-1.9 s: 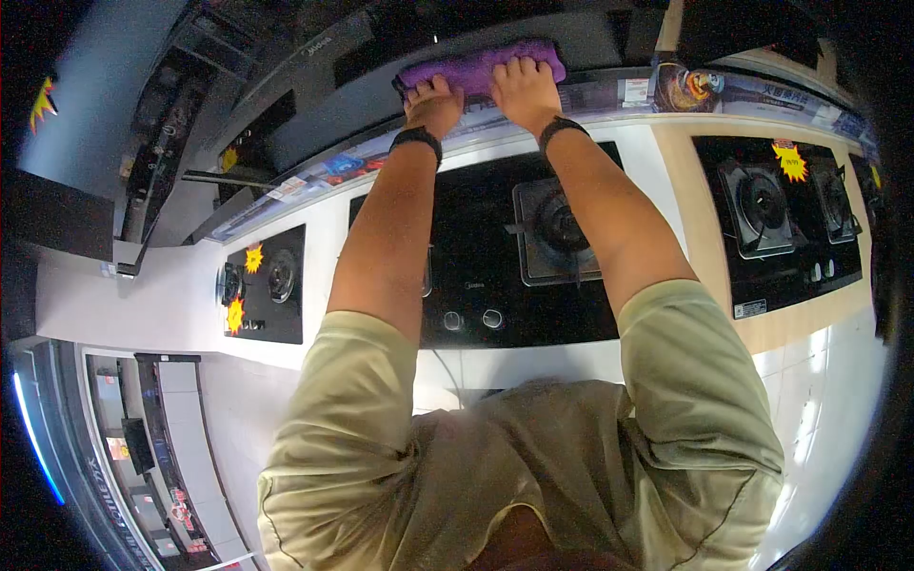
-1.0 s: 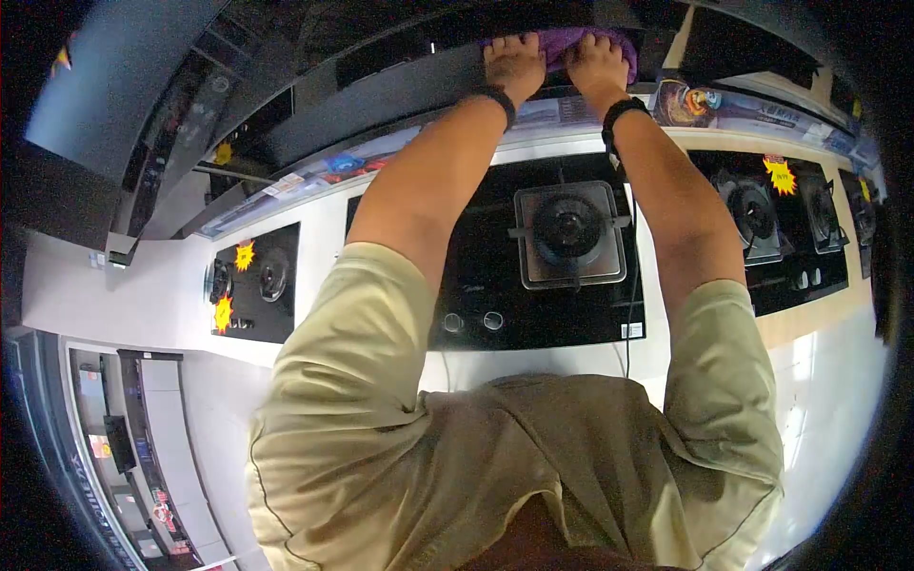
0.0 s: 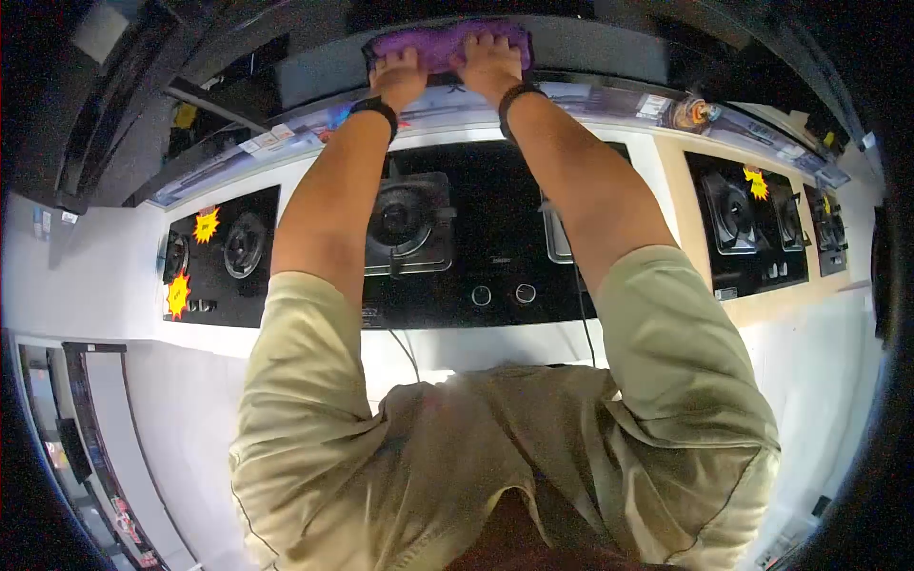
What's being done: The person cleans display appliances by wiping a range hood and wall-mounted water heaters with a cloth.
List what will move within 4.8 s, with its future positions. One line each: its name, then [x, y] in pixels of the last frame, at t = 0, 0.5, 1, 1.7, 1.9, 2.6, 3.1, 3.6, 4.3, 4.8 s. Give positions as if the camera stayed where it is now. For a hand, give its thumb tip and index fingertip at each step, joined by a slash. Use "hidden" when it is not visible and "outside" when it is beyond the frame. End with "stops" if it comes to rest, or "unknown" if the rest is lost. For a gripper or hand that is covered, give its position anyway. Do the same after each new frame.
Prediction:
purple cleaning cloth: [447, 46] [538, 50] [630, 58] [516, 48] [450, 52] [392, 56] [394, 58] [396, 53] [353, 53] [399, 40]
left hand: [427, 65]/[410, 55] [514, 63]/[499, 48] [611, 71]/[603, 55] [492, 62]/[476, 48] [427, 69]/[412, 57] [386, 75]/[375, 75] [397, 79]/[391, 71] [395, 70]/[389, 61] [344, 67]/[336, 66] [390, 57]/[374, 49]
right hand: [453, 57]/[472, 41] [551, 65]/[561, 48] [637, 72]/[648, 62] [527, 65]/[544, 47] [463, 67]/[480, 51] [407, 74]/[417, 61] [407, 78]/[416, 66] [394, 69]/[411, 53] [359, 61]/[377, 41] [419, 53]/[426, 36]

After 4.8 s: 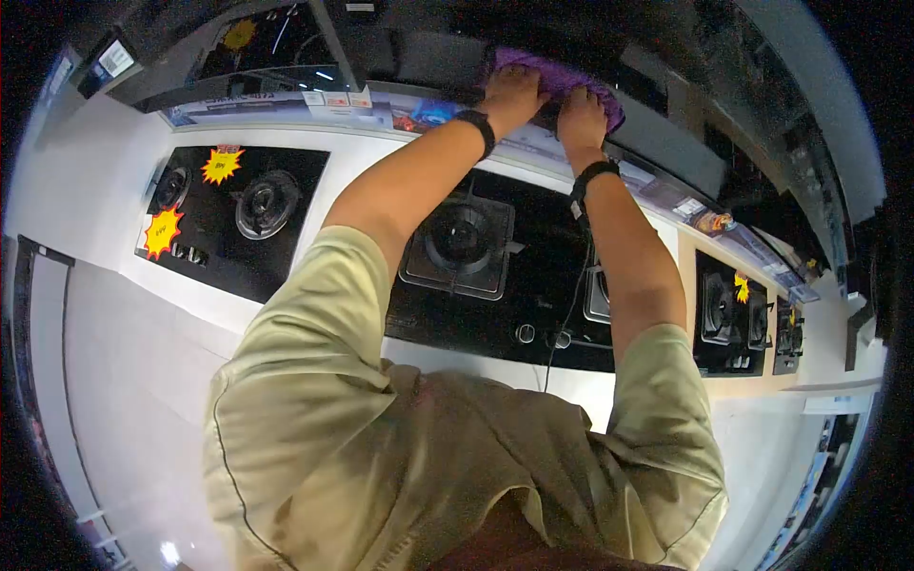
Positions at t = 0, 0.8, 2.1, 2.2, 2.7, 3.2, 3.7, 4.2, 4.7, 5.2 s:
purple cleaning cloth: [557, 80] [444, 103] [447, 103] [444, 104] [410, 96] [436, 117] [435, 100] [525, 122] [426, 98] [528, 125]
left hand: [548, 93]/[531, 75] [412, 72]/[433, 69] [420, 85]/[434, 83] [412, 86]/[425, 83] [379, 82]/[393, 79] [388, 113]/[395, 105] [394, 83]/[400, 80] [488, 107]/[488, 99] [373, 75]/[383, 72] [503, 118]/[490, 90]
right hand: [567, 100]/[577, 89] [442, 137]/[453, 135] [477, 111]/[441, 126] [491, 103]/[455, 106] [442, 106]/[417, 125] [475, 118]/[462, 113] [463, 110]/[466, 107] [558, 126]/[553, 128] [455, 101]/[451, 104] [550, 134]/[553, 135]

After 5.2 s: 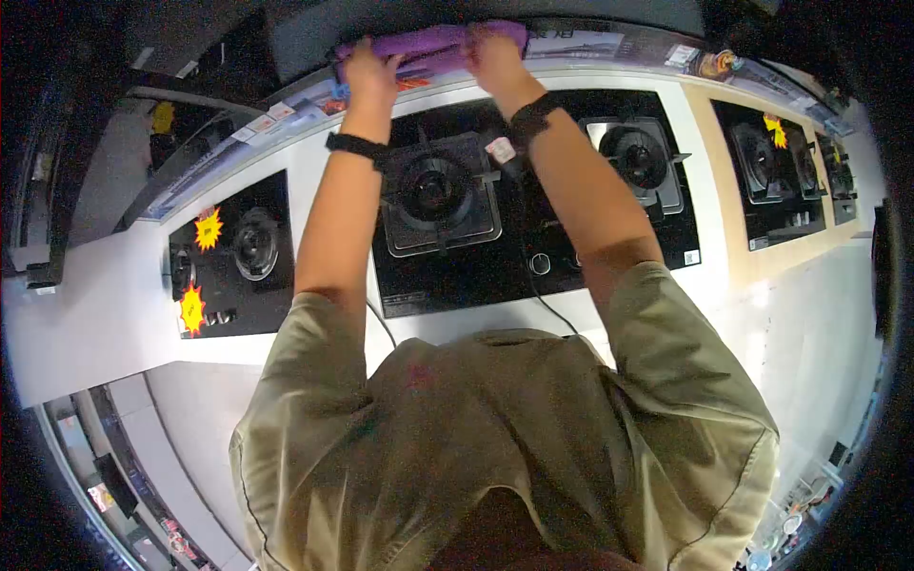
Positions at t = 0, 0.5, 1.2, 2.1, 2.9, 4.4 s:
purple cleaning cloth: [430, 47] [511, 26] [567, 29] [557, 28] [550, 29] [670, 42]
left hand: [399, 56]/[369, 38] [490, 31]/[456, 19] [527, 24]/[510, 16] [511, 37]/[483, 21] [522, 34]/[501, 18] [635, 30]/[623, 16]
right hand: [461, 43]/[466, 42] [531, 22]/[532, 31] [604, 16]/[594, 28] [597, 15]/[582, 32] [585, 20]/[579, 28] [712, 39]/[699, 48]

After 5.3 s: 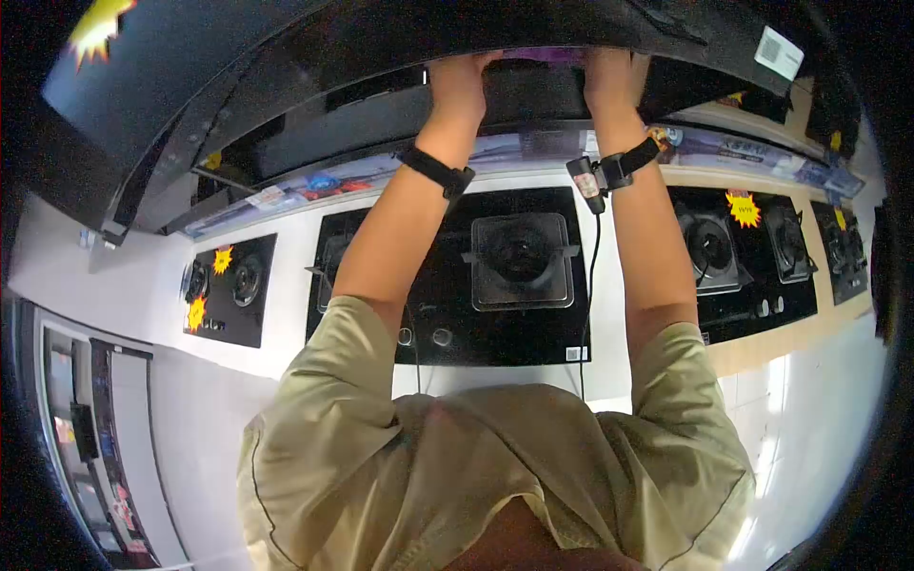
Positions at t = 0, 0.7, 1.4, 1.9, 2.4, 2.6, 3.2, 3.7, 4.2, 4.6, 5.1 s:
purple cleaning cloth: [540, 54] [504, 77] [387, 297] [327, 370] [345, 451] [333, 449] [207, 426] [154, 380] [90, 274] [95, 260] [95, 266]
left hand: [478, 54]/[489, 29] [442, 85]/[446, 76] [342, 322]/[347, 305] [290, 368]/[296, 360] [330, 458]/[339, 450] [321, 459]/[328, 446] [194, 434]/[197, 427] [145, 389]/[147, 382] [78, 283]/[83, 271] [94, 270]/[88, 264] [96, 269]/[90, 268]
right hand: [583, 30]/[584, 22] [538, 72]/[539, 50] [435, 279]/[430, 261] [354, 362]/[352, 340] [346, 453]/[341, 440] [338, 450]/[333, 437] [208, 414]/[211, 404] [153, 364]/[156, 356] [93, 275]/[97, 257] [99, 258]/[104, 247] [95, 270]/[100, 260]

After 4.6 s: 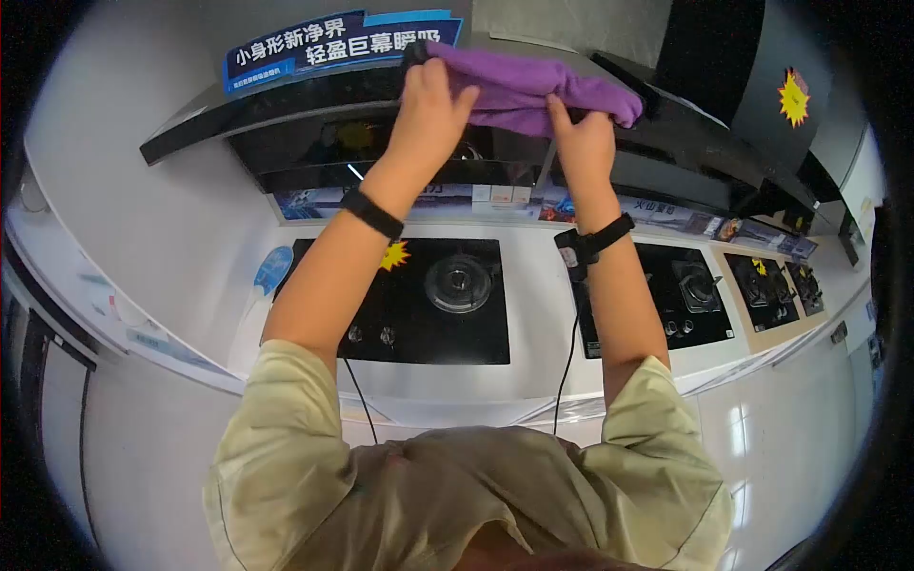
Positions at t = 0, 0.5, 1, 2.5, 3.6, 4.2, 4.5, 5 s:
purple cleaning cloth: [520, 87] [467, 92] [588, 101] [527, 73] [389, 74] [290, 87] [295, 88] [314, 84]
left hand: [474, 94]/[444, 69] [415, 98]/[389, 82] [554, 104]/[546, 86] [514, 81]/[496, 66] [372, 81]/[365, 60] [269, 97]/[261, 77] [274, 98]/[271, 75] [304, 93]/[300, 73]
right hand: [547, 98]/[581, 101] [495, 98]/[524, 100] [611, 111]/[637, 108] [544, 78]/[554, 64] [402, 73]/[418, 52] [288, 94]/[307, 79] [297, 92]/[309, 75] [323, 82]/[333, 61]

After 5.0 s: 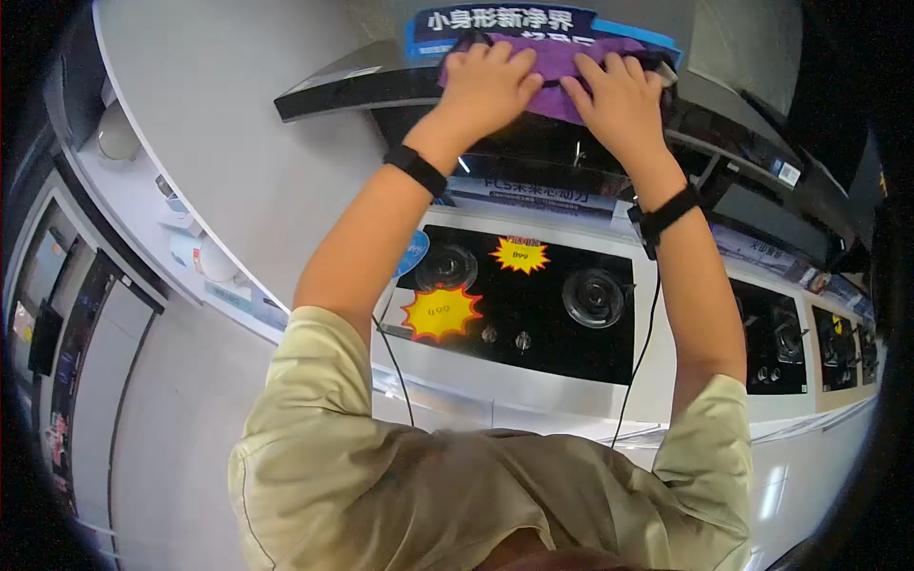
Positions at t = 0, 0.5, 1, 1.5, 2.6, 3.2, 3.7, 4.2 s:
purple cleaning cloth: [553, 74] [548, 102] [555, 99] [608, 150] [418, 71] [524, 65] [368, 76] [333, 85]
left hand: [536, 80]/[530, 57] [524, 83]/[520, 59] [526, 85]/[520, 62] [530, 84]/[523, 58] [398, 75]/[392, 55] [509, 74]/[500, 60] [354, 80]/[348, 66] [320, 87]/[317, 73]
right hand: [571, 76]/[581, 58] [315, 457]/[293, 427] [416, 512]/[366, 488] [388, 395]/[357, 351] [418, 72]/[430, 56] [540, 72]/[549, 50] [370, 79]/[383, 65] [330, 91]/[335, 73]

